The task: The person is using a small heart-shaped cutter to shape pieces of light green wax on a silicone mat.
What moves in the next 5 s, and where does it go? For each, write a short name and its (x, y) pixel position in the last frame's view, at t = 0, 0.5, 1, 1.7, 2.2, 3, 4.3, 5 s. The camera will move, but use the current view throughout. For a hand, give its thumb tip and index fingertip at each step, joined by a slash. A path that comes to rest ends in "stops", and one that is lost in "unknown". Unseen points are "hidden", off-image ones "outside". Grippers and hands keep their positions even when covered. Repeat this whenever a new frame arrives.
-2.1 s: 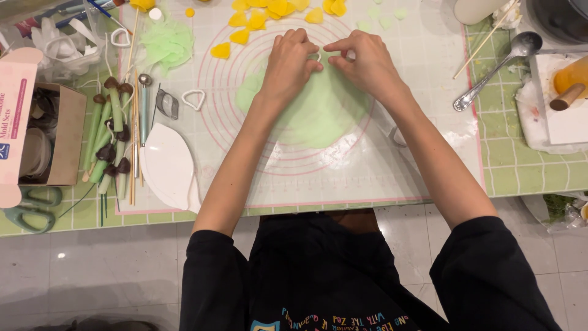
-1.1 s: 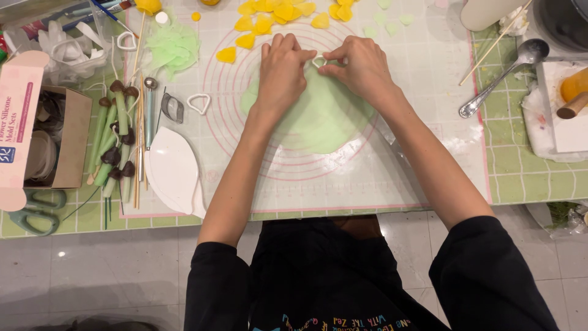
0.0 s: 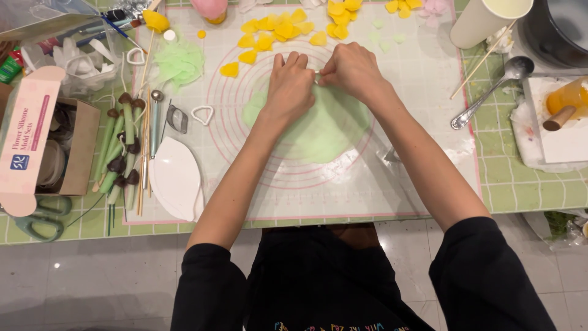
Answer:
small white heart-shaped cutter: (318, 74) (318, 77) (318, 77) (318, 76) (317, 74) (315, 74) (381, 95) (395, 101)
small light green wax petal: hidden hidden hidden hidden hidden hidden (378, 93) (391, 99)
left hand: (307, 88)/(309, 83) (316, 81)/(310, 72) (315, 84)/(315, 72) (315, 84)/(317, 71) (310, 78)/(316, 68) (311, 80)/(310, 71) (378, 93)/(382, 85) (393, 98)/(395, 93)
right hand: (323, 83)/(326, 74) (349, 64)/(334, 62) (349, 70)/(336, 68) (344, 68)/(339, 72) (346, 67)/(334, 65) (346, 67)/(336, 65) (403, 105)/(401, 92) (423, 99)/(423, 101)

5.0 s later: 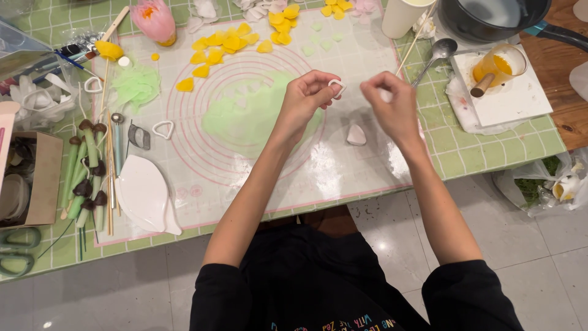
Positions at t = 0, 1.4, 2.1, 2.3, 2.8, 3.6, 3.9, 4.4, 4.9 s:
small white heart-shaped cutter: (335, 88) (343, 100) (341, 102) (344, 98) (344, 122) (344, 157) stops
white silicone petal mold half (concave): (385, 95) (376, 106) (374, 108) (378, 106) (372, 109) (356, 115) (352, 117) (357, 117) (378, 121)
small light green wax petal: (335, 89) (343, 100) (342, 101) (346, 98) (360, 85) (356, 110) (353, 115) (357, 115) (378, 119)
left hand: (337, 87)/(338, 83) (341, 99)/(346, 94) (339, 103)/(338, 95) (338, 101)/(336, 94) (336, 139)/(341, 134) (347, 109)/(344, 107) (347, 118)/(343, 116) (354, 111)/(344, 106) (374, 113)/(374, 108)
right hand: (364, 86)/(366, 88) (347, 107)/(345, 91) (352, 103)/(346, 102) (355, 98)/(351, 102) (370, 89)/(363, 91) (373, 98)/(350, 101) (366, 99)/(341, 106) (373, 99)/(348, 104) (392, 102)/(371, 108)

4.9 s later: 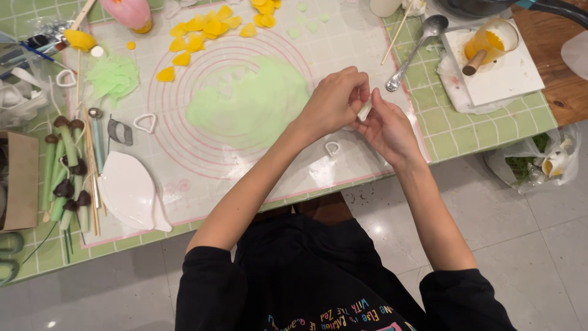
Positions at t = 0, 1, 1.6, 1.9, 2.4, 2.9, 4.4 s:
white silicone petal mold half (concave): (365, 110) (400, 105) (389, 115) (371, 132) (366, 131) (365, 121) (387, 104)
white silicone petal mold half (domed): (347, 123) (347, 123) (347, 123) hidden hidden hidden (382, 100)
small light green wax petal: (365, 109) (369, 95) (373, 114) (376, 126) (369, 131) (368, 119) hidden
left hand: (360, 102)/(360, 98) (357, 85)/(362, 80) (381, 97)/(384, 92) (368, 122)/(374, 121) (357, 125)/(367, 129) (365, 108)/(372, 104) (390, 116)/(391, 79)
right hand: (379, 90)/(358, 97) (417, 95)/(392, 91) (409, 97)/(382, 100) (387, 97)/(358, 120) (382, 99)/(353, 114) (383, 99)/(355, 107) (412, 89)/(381, 83)

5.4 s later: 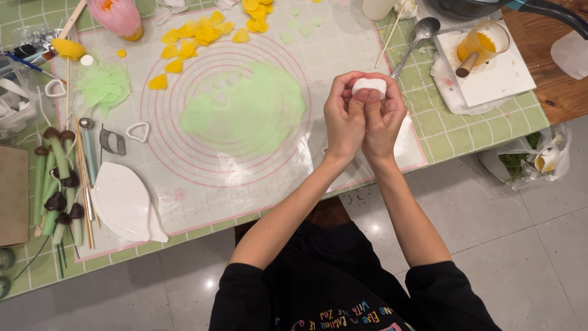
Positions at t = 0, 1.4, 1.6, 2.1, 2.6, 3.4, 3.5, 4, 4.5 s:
white silicone petal mold half (concave): (369, 89) (380, 93) (375, 95) (369, 98) (371, 93) (371, 103) (368, 105) (372, 93) (376, 94)
white silicone petal mold half (domed): (369, 85) (341, 105) hidden hidden hidden (337, 102) stops
small light green wax petal: hidden (381, 93) (378, 95) (371, 96) (371, 93) (369, 103) (364, 104) (294, 29) (305, 39)
left hand: (365, 88)/(363, 77) (346, 97)/(343, 89) (361, 83)/(359, 78) (351, 90)/(358, 87) (352, 101)/(363, 86) (362, 105)/(359, 99) (362, 104)/(356, 102) (286, 29)/(281, 27) (300, 33)/(296, 30)
right hand: (372, 87)/(366, 77) (400, 88)/(379, 76) (398, 89)/(374, 81) (391, 91)/(369, 84) (392, 93)/(376, 77) (386, 104)/(375, 93) (387, 105)/(373, 94) (392, 92)/(381, 80) (397, 89)/(383, 80)

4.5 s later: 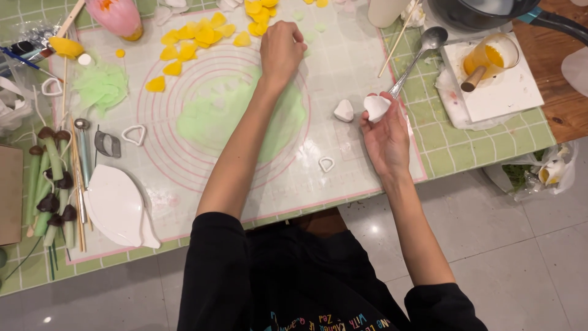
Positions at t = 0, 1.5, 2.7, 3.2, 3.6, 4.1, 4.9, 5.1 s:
small white heart-shaped cutter: (326, 165) (178, 129) (182, 125) (177, 135) stops
white silicone petal mold half (concave): (376, 108) (235, 128) hidden (213, 124) (203, 127) (201, 126) hidden hidden
left hand: (301, 43)/(297, 41) (185, 138)/(174, 124) (181, 134)/(175, 122) (185, 143)/(174, 130) (182, 142)/(176, 133) stops
right hand: (397, 104)/(384, 94) (213, 137)/(207, 129) (201, 140)/(208, 137) (199, 147)/(189, 119) (198, 156)/(179, 125) stops

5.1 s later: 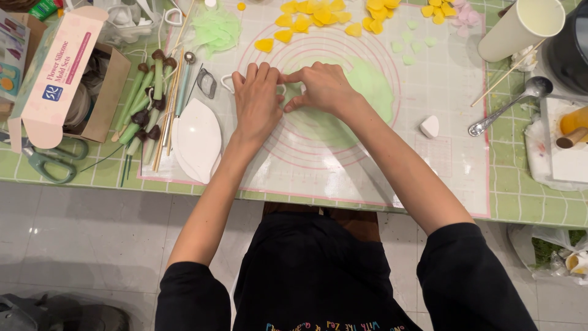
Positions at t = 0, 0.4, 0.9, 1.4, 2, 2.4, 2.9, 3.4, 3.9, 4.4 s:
small white heart-shaped cutter: (281, 89) (276, 88) (262, 72) (342, 62) (371, 67) (372, 69) (372, 71) (370, 75) (378, 75) (378, 76)
white silicone petal mold half (concave): hidden hidden (334, 89) (408, 82) (399, 76) (395, 75) (392, 74) (398, 75) (409, 78) (408, 78)
left hand: (279, 99)/(281, 84) (276, 94)/(279, 86) (263, 67)/(261, 64) (343, 55)/(343, 48) (372, 57)/(372, 53) (361, 68)/(365, 62) (362, 70)/(364, 67) (362, 70)/(362, 67) (370, 79)/(376, 70) (373, 81)/(379, 72)
right hand: (289, 114)/(282, 79) (288, 114)/(283, 81) (311, 95)/(313, 71) (390, 79)/(391, 65) (379, 76)/(383, 63) (373, 78)/(380, 65) (373, 79)/(379, 71) (378, 80)/(381, 72) (400, 77)/(391, 71) (398, 76)/(392, 73)

